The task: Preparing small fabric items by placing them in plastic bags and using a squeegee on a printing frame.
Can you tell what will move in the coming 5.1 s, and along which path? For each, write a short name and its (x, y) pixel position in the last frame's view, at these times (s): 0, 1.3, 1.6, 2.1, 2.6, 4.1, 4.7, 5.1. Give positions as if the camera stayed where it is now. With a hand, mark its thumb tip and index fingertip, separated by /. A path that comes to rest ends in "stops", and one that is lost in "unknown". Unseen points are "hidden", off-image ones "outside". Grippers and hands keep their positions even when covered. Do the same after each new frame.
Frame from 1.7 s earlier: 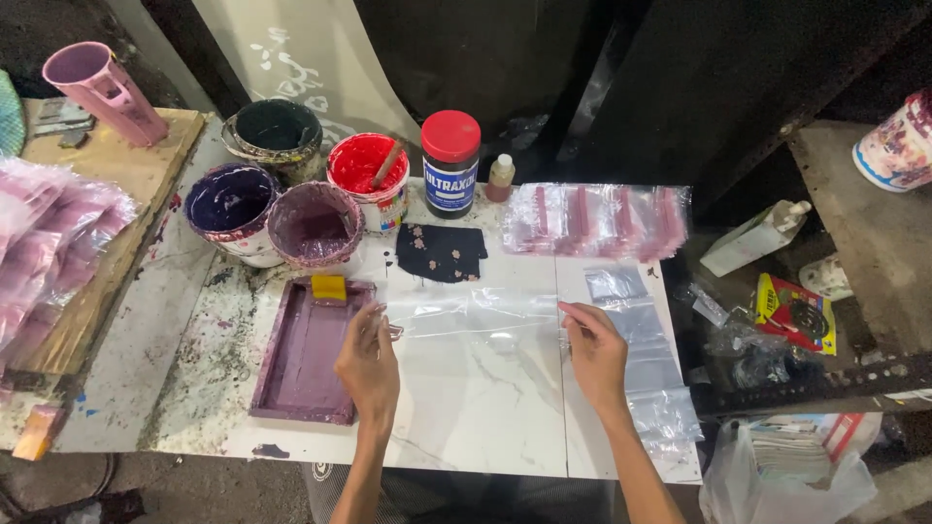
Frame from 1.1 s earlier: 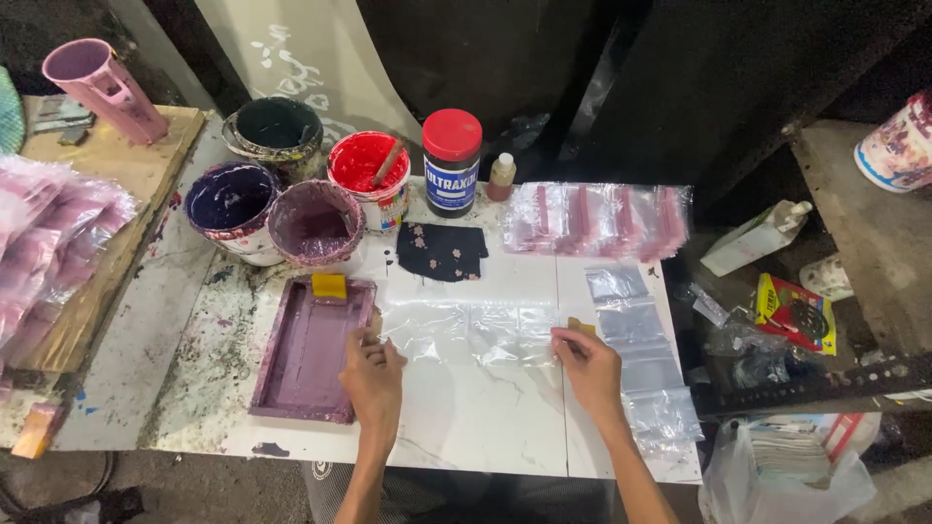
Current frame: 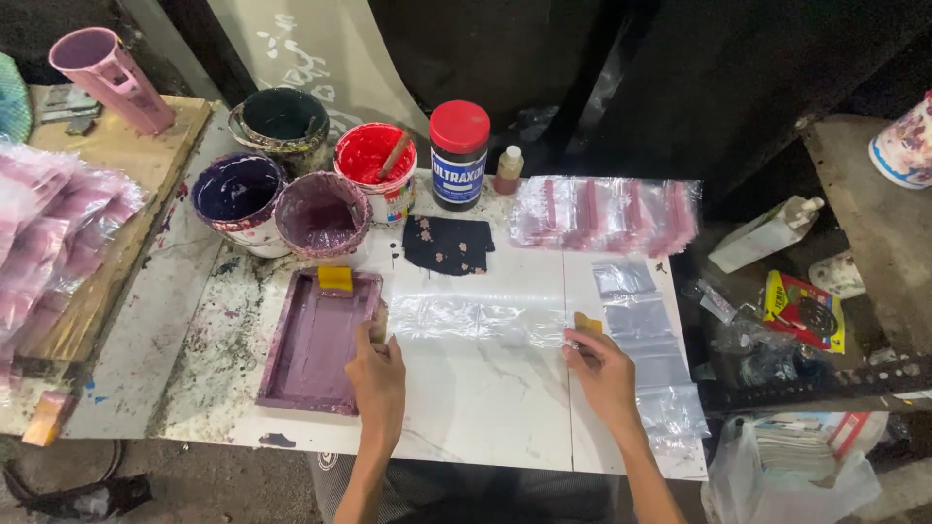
clear plastic bag strip: (478, 320) (475, 343) (475, 335) (474, 341) stops
left hand: (393, 342)/(383, 328) (384, 354)/(376, 333) (383, 354)/(379, 339) (383, 357)/(375, 336) (384, 356)/(368, 331) (384, 358)/(365, 328) (447, 350)/(443, 318) (431, 351)/(421, 317)
right hand: (566, 351)/(564, 333) (567, 356)/(563, 340) (567, 355)/(563, 340) (568, 358)/(563, 342) (567, 358)/(563, 343) (566, 359)/(561, 344) (494, 357)/(490, 322) (489, 359)/(495, 318)

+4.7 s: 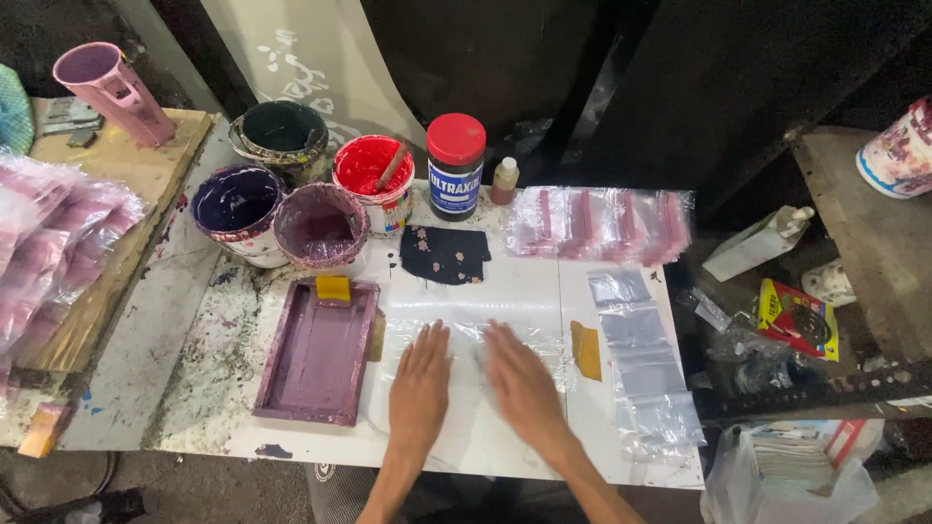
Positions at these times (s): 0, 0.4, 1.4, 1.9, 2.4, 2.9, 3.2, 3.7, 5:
left hand: (444, 360)/(441, 328) (429, 361)/(419, 327) (457, 379)/(475, 336) (448, 319)/(449, 293) (427, 330)/(413, 286) (424, 336)/(387, 278) (404, 331)/(379, 277) (396, 334)/(378, 282) (401, 365)/(402, 317)
right hand: (491, 367)/(487, 331) (486, 369)/(492, 328) (561, 351)/(558, 321) (493, 370)/(488, 348) (494, 370)/(489, 348) (492, 372)/(489, 341) (490, 371)/(488, 342) (482, 376)/(482, 339) (478, 373)/(477, 331)

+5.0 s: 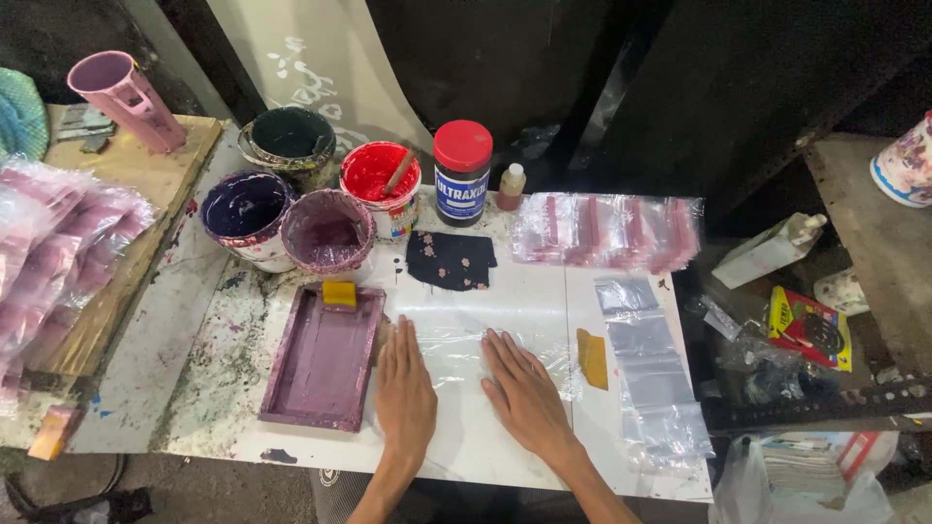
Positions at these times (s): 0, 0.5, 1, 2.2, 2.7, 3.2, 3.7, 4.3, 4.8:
left hand: (407, 371)/(409, 324) (412, 364)/(410, 320) (400, 375)/(404, 328) (510, 406)/(514, 366) (556, 435)/(558, 388) (538, 372)/(532, 327) (564, 391)/(573, 349) (562, 407)/(553, 359) (577, 433)/(571, 382)
right hand: (484, 381)/(483, 338) (474, 415)/(455, 378) (537, 366)/(544, 330) (542, 368)/(540, 331) (562, 356)/(562, 320) (579, 354)/(577, 321) (600, 351)/(593, 317) (596, 351)/(580, 329) (597, 353)/(580, 330)

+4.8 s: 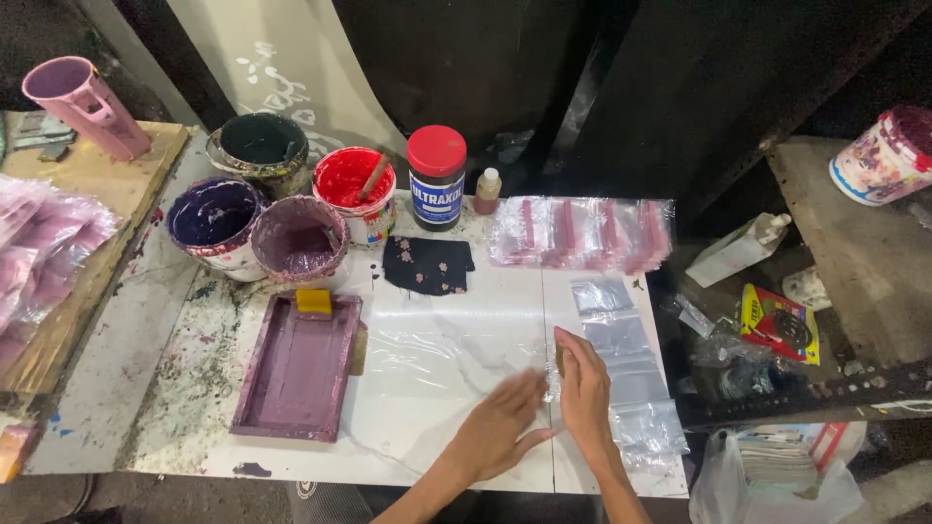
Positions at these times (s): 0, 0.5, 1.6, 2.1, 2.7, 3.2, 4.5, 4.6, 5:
left hand: (553, 434)/(547, 384) (555, 414)/(543, 362) (391, 358)/(396, 313) (390, 371)/(399, 326) (406, 360)/(387, 325) (347, 393)/(371, 315) (382, 360)/(386, 329) (390, 365)/(392, 337) (395, 369)/(384, 331)
right hand: (572, 354)/(555, 331) (573, 351)/(556, 329) (443, 391)/(424, 361) (445, 343)/(430, 311) (434, 373)/(419, 338) (404, 421)/(383, 379) (419, 398)/(403, 358) (425, 400)/(409, 366) (427, 389)/(409, 356)

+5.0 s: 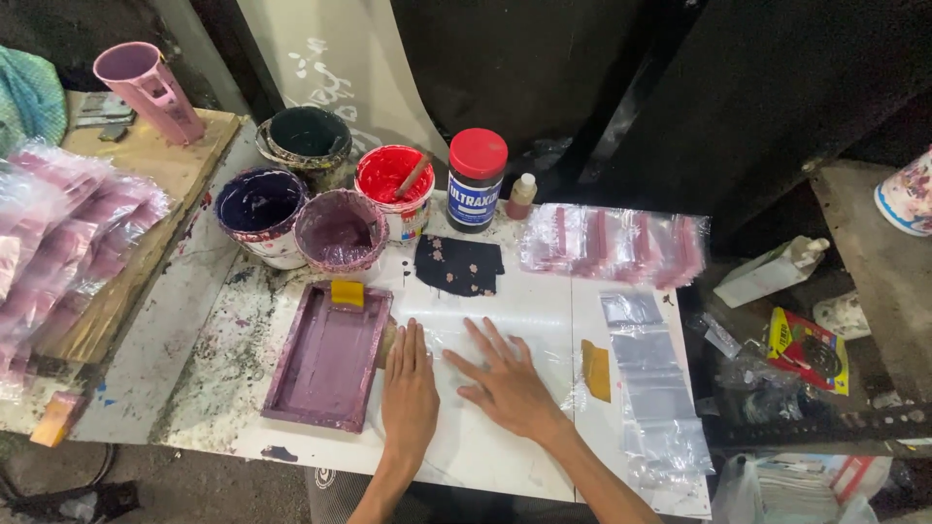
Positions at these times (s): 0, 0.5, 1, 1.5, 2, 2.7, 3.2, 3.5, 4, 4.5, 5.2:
left hand: (425, 364)/(418, 326) (410, 369)/(405, 328) (412, 367)/(405, 326) (407, 370)/(408, 324) (394, 384)/(407, 323) (419, 373)/(407, 339) (456, 370)/(454, 335) (450, 357)/(440, 319) (531, 445)/(531, 397) (554, 388)/(532, 346) (559, 396)/(537, 351)
right hand: (458, 386)/(441, 352) (440, 372)/(421, 344) (440, 354)/(423, 323) (442, 389)/(430, 352) (426, 445)/(410, 408) (496, 388)/(500, 343) (504, 371)/(500, 326) (507, 368)/(505, 333) (558, 356)/(557, 321) (599, 358)/(597, 325) (600, 349)/(589, 321)

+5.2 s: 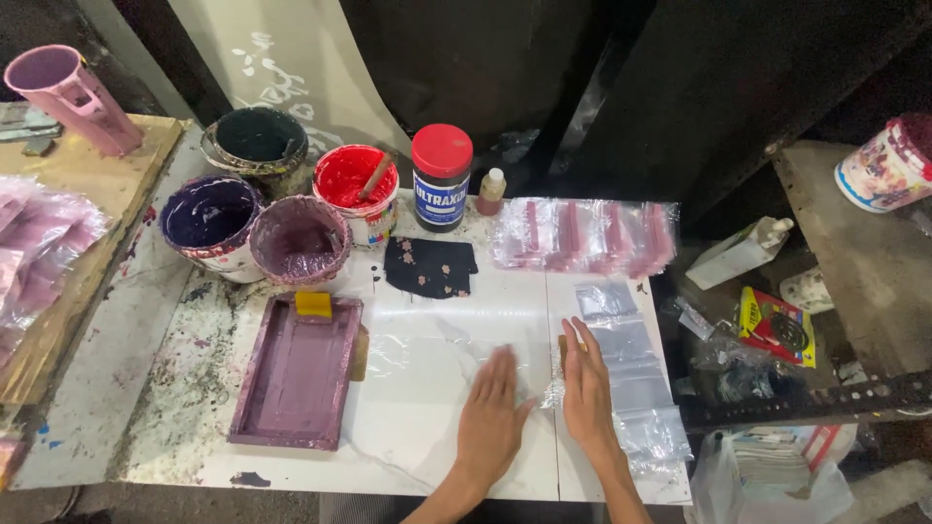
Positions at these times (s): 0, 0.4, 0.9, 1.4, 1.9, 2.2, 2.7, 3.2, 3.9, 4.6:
left hand: (536, 398)/(512, 354) (513, 398)/(517, 390) (506, 394)/(494, 355) (518, 399)/(519, 372) (451, 363)/(460, 356) (452, 366)/(460, 359) (530, 427)/(522, 380) (569, 454)/(575, 416) (497, 400)/(502, 378) (401, 356)/(383, 325)
right hand: (575, 350)/(562, 320) (519, 389)/(510, 351) (544, 372)/(546, 333) (533, 387)/(532, 343) (502, 399)/(499, 352) (492, 408)/(490, 362) (578, 396)/(576, 352) (577, 381)/(565, 340) (558, 376)/(571, 335) (433, 395)/(427, 352)

